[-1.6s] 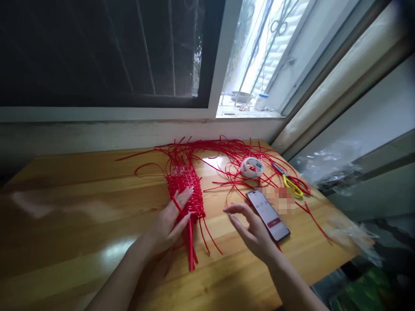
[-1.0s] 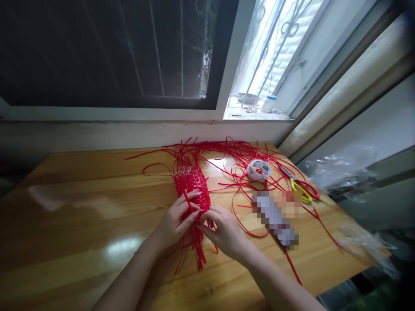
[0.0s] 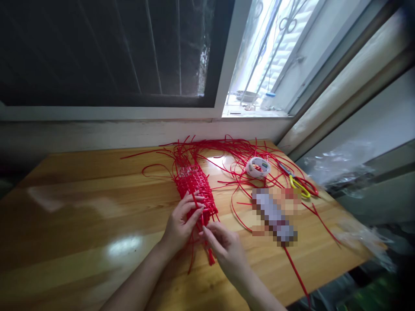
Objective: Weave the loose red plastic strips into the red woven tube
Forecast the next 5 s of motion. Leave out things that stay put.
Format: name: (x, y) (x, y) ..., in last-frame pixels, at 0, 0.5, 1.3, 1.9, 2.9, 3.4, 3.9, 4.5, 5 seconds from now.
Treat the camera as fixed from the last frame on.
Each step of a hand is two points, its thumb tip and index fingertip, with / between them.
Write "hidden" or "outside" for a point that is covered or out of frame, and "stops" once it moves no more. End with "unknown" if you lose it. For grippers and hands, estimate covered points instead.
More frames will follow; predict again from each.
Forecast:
left hand: (200, 211)/(205, 209) (201, 213)/(204, 214) (203, 221)/(206, 213) (201, 221)/(207, 209) (197, 218)/(202, 207) (194, 217)/(199, 208) stops
right hand: (205, 232)/(202, 237) (206, 226)/(203, 235) (205, 226)/(207, 223) (207, 226)/(204, 222) (200, 220)/(196, 215) (201, 217)/(199, 213) stops

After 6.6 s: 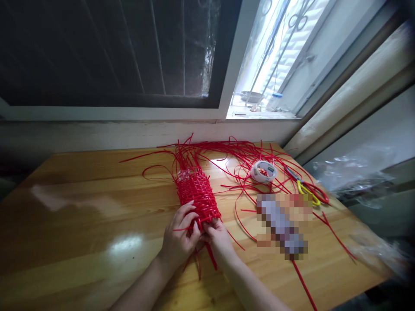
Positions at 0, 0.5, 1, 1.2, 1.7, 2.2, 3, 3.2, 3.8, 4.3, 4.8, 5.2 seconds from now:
left hand: (193, 224)/(199, 218) (194, 224)/(200, 218) (194, 224)/(200, 217) (193, 224)/(199, 217) (192, 223)/(199, 217) (192, 224)/(199, 217) (192, 224)/(199, 216) (195, 222)/(198, 212) (193, 212)/(195, 211) (208, 223)/(193, 204) (206, 221)/(204, 212) (202, 227)/(210, 224)
right hand: (201, 223)/(201, 217) (201, 223)/(202, 219) (200, 220)/(201, 219) (202, 221)/(204, 218) (203, 220)/(204, 217) (203, 220)/(204, 218) (204, 218)/(202, 223) (202, 219)/(204, 220) (217, 233)/(216, 236) (195, 197)/(198, 198) (200, 192)/(203, 192) (212, 204)/(201, 201)

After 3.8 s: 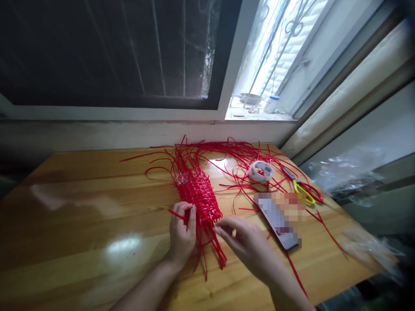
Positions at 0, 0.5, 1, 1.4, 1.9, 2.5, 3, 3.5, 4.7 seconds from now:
left hand: (192, 210)/(194, 209) (206, 222)/(193, 202) (205, 219)/(203, 211) (201, 225)/(209, 222) (202, 224)/(210, 223) (203, 220)/(205, 211) (202, 221)/(207, 213) (201, 220)/(207, 209) (202, 220)/(207, 205)
right hand: (215, 230)/(215, 233) (195, 196)/(197, 197) (199, 191)/(202, 191) (211, 203)/(200, 200) (211, 202)/(201, 200) (214, 207)/(208, 211) (213, 204)/(210, 208) (216, 207)/(206, 197) (214, 226)/(211, 219)

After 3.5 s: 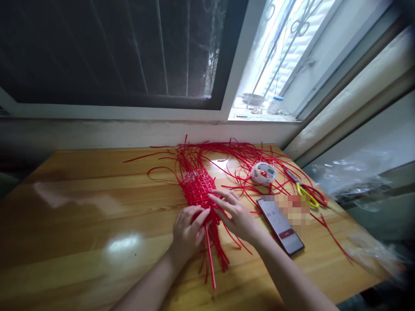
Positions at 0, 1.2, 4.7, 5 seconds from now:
left hand: (202, 221)/(209, 210) (203, 221)/(209, 206) (200, 224)/(198, 211) (200, 224)/(199, 210)
right hand: (218, 208)/(207, 198) (215, 228)/(213, 220) unknown

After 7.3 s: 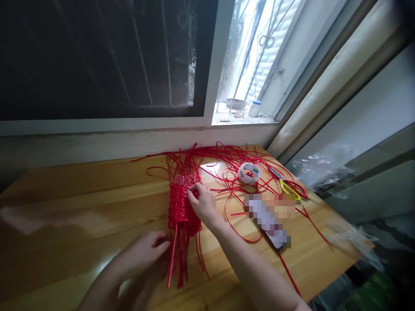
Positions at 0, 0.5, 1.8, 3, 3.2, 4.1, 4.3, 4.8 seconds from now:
left hand: (177, 242)/(173, 247) (187, 222)/(196, 233) (185, 219)/(188, 211) (194, 220)/(192, 211) (194, 219)/(191, 212) (191, 220)/(190, 215) (191, 221)/(190, 219) (179, 232)/(187, 232)
right hand: (190, 192)/(190, 194) (190, 189)/(191, 193) (191, 195)/(186, 193) (200, 207)/(193, 208) (200, 208)/(192, 208) (195, 215)/(186, 208) (194, 215)/(185, 207) (213, 195)/(211, 189)

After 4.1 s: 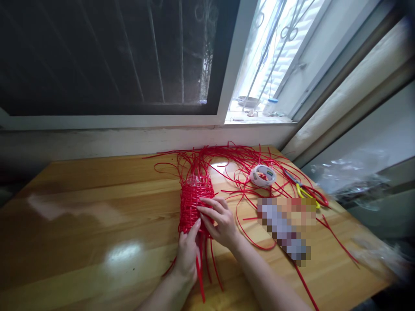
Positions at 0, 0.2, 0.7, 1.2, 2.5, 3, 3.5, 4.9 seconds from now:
red woven tube: (196, 206) (195, 206) (195, 205) (196, 206) (197, 202) (192, 201) (187, 199) (189, 202)
left hand: (200, 220)/(199, 215) (200, 221)/(200, 219) (188, 232)/(196, 232) (189, 241)/(185, 233) (198, 209)/(190, 185) (194, 208)/(182, 187) (184, 226)/(185, 214) (189, 228)/(197, 223)
right hand: (204, 216)/(196, 207) (204, 215)/(195, 206) (223, 196)/(221, 189) (222, 191)/(216, 195) (207, 210)/(196, 203) (203, 207)/(192, 205) (204, 204)/(196, 203) (199, 204)/(191, 203)

